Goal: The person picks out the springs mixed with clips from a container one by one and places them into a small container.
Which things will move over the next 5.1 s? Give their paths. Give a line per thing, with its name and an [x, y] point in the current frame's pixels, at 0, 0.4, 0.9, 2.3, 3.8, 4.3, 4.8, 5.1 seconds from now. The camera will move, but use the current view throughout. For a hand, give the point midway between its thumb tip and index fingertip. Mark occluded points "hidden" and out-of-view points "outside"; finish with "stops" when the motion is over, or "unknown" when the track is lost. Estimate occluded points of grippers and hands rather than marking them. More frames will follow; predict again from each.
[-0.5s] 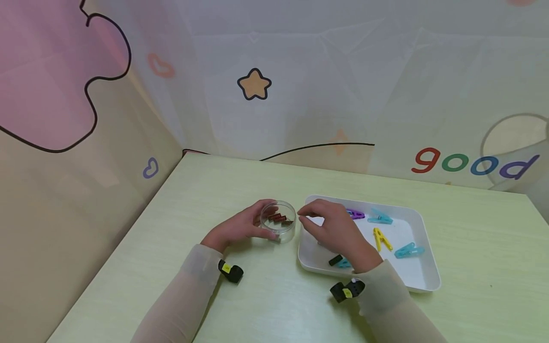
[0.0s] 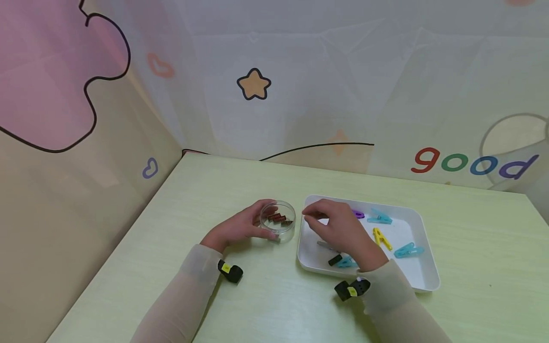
right hand: [304, 214] [307, 215] [312, 217] [324, 221] [333, 226] [334, 230] [335, 232] [336, 234]

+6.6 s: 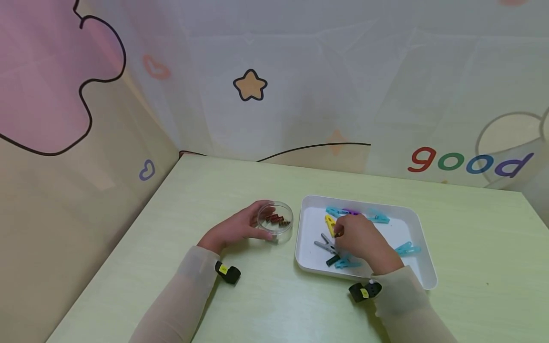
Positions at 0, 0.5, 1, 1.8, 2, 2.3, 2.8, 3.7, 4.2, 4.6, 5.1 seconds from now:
brown coil spring: [338, 234] [341, 232] [343, 227] [342, 221] [340, 221] [336, 218] [332, 216] [314, 213] [303, 214] [297, 215] [291, 217]
right hand: [334, 235] [336, 232] [337, 226] [334, 220] [332, 219] [328, 216] [325, 213] [308, 211] [299, 213] [294, 213] [289, 215]

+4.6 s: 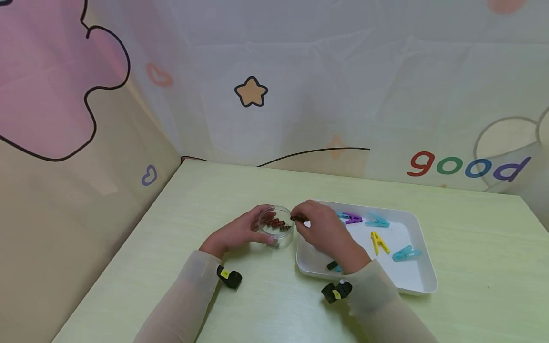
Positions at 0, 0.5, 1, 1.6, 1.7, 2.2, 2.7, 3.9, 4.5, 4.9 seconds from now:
brown coil spring: [298, 218] [292, 221] [287, 224] stops
right hand: [295, 216] [290, 219] [285, 223] [284, 224] [284, 225] [284, 226] [284, 226] [302, 227] [309, 234] [312, 237]

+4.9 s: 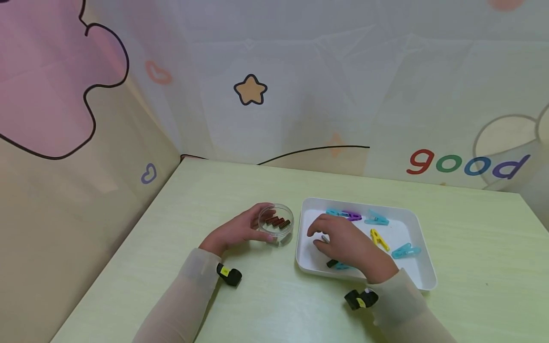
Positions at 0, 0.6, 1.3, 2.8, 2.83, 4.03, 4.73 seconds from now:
dark green coil spring: [332, 263] [332, 263] [332, 263] [331, 261] [331, 261] hidden [326, 248]
right hand: [311, 235] [316, 242] [321, 247] [324, 257] [324, 257] unknown

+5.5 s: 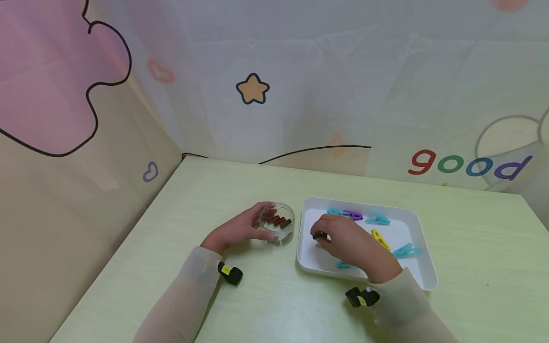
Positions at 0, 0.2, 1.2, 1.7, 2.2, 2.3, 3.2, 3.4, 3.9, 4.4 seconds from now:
dark green coil spring: [319, 235] [316, 232] [303, 222] [297, 220] [291, 220] [291, 220] [283, 222] stops
right hand: [313, 235] [311, 232] [300, 221] [296, 218] [291, 218] [291, 218] [284, 219] stops

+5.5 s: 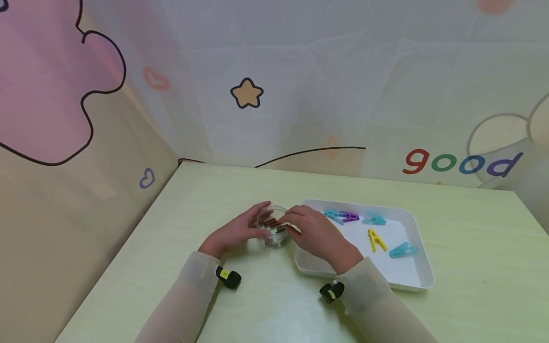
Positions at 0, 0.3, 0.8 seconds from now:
right hand: [286, 224] [289, 219] [301, 210]

